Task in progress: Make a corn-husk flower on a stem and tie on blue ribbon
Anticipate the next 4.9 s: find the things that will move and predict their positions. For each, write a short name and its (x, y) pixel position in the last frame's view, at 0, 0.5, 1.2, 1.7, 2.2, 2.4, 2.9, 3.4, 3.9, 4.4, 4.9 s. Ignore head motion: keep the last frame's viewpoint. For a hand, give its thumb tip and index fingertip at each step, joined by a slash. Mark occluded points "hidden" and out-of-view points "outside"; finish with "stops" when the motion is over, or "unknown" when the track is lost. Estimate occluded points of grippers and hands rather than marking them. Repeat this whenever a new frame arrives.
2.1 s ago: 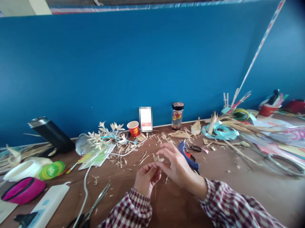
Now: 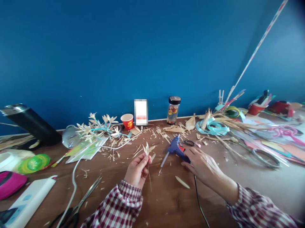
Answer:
corn-husk flower on a thin stem: (147, 152) (147, 152) (146, 147) (154, 149) (154, 151) (155, 152) (159, 151) (157, 152) (155, 151) (148, 148) (148, 148)
blue hot glue gun: (175, 149) (176, 147) (167, 146) (159, 135) (161, 135) (161, 135) (165, 135) (162, 136) (162, 135) (161, 145) (162, 147)
left hand: (148, 157)/(147, 155) (150, 159)/(148, 155) (146, 155)/(145, 154) (154, 161)/(155, 158) (155, 162)/(156, 161) (158, 162)/(158, 161) (160, 164)/(160, 167) (158, 163)/(156, 161) (157, 161)/(155, 158) (151, 156)/(150, 155) (152, 156)/(150, 155)
right hand: (185, 162)/(185, 156) (182, 155)/(179, 147) (176, 159)/(175, 158) (155, 152)/(161, 146) (156, 153)/(160, 150) (156, 154)/(159, 148) (160, 151)/(164, 146) (158, 152)/(163, 146) (160, 149)/(163, 147) (181, 157)/(174, 163) (183, 157)/(174, 162)

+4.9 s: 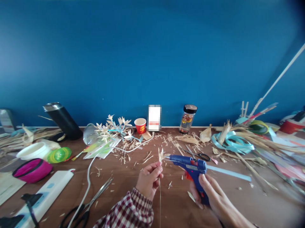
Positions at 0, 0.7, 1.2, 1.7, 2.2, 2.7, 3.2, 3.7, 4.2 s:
corn-husk flower on a thin stem: (161, 156) (162, 160) (161, 156) (161, 156) (161, 156) (175, 177) (173, 159) (165, 149) (163, 148)
blue hot glue gun: (192, 168) (207, 155) (201, 156) (188, 161) (209, 157) (207, 158) (208, 156) (195, 149) (193, 149)
left hand: (163, 166)/(161, 164) (162, 168)/(160, 165) (170, 169)/(172, 164) (190, 173)/(194, 174) (143, 152)/(147, 148) (168, 186)/(167, 187) (170, 169)/(169, 171) (165, 156)/(165, 157) (162, 156)/(161, 155)
right hand: (199, 174)/(188, 178) (212, 160)/(202, 160) (203, 163)/(199, 170) (194, 173)/(189, 175) (211, 163)/(206, 168) (209, 164)/(202, 166) (211, 163)/(204, 168) (191, 158)/(193, 162) (190, 155)/(189, 162)

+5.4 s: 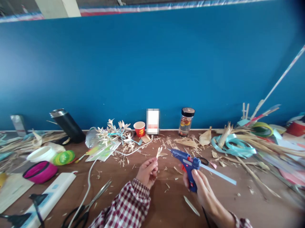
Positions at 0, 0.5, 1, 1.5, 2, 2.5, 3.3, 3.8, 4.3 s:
blue hot glue gun: (189, 165) (182, 170) stops
right hand: (193, 170)/(182, 170) (189, 178)/(180, 176) (187, 178)/(180, 175) (187, 179)/(180, 175) (188, 176)/(180, 176) (187, 176)/(180, 176) (187, 176)/(181, 179) stops

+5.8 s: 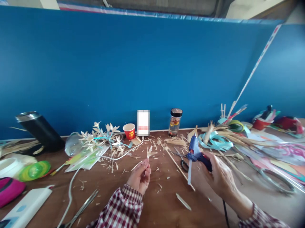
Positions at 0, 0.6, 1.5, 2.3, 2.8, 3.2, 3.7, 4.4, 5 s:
corn-husk flower on a thin stem: (149, 154) (150, 155) (161, 163) (157, 159) (156, 160) (156, 163) stops
blue hot glue gun: (197, 154) (198, 166) stops
narrow corn-husk petal: (183, 201) (183, 201) (183, 201) (168, 175) (159, 160) stops
left hand: (146, 163)/(147, 161) (148, 163)/(148, 162) (162, 172)/(160, 169) (154, 167)/(155, 165) (154, 168)/(154, 166) (157, 168)/(155, 167) (158, 167)/(157, 167) (158, 167)/(157, 170) (158, 167)/(157, 170)
right hand: (202, 164)/(202, 154) (206, 175)/(203, 166) (168, 162)/(165, 166) (183, 193)/(183, 198) (163, 157)/(165, 160) (158, 161)/(159, 163) stops

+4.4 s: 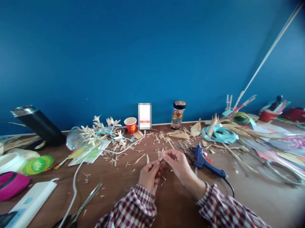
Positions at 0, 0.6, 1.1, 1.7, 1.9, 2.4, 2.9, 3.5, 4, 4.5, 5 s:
right hand: (163, 155)/(163, 156) (163, 154)/(163, 156) (163, 155)/(163, 155) (163, 155)/(163, 156) (163, 155)/(163, 156) (162, 155)/(163, 157) (162, 155)/(162, 156) (163, 154)/(162, 157) (163, 156)/(165, 149) (163, 157)/(166, 151) (163, 157)/(162, 153)

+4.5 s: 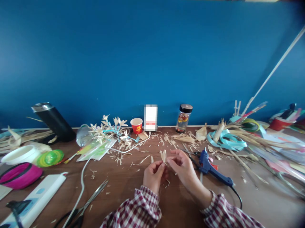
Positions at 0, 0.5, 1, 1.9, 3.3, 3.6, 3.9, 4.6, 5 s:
left hand: (166, 162)/(164, 162) (164, 160)/(163, 161) (165, 162)/(165, 162) (166, 163)/(168, 165) (166, 163)/(165, 168) (164, 162)/(164, 166) (163, 161)/(162, 165) (165, 164)/(163, 169) (165, 163)/(165, 164)
right hand: (169, 159)/(171, 154) (169, 159)/(168, 155) (168, 162)/(167, 163) (168, 163)/(168, 162) (167, 162)/(169, 164) (166, 162)/(165, 164) (163, 166)/(164, 166) (166, 167)/(165, 172) (167, 167)/(166, 171)

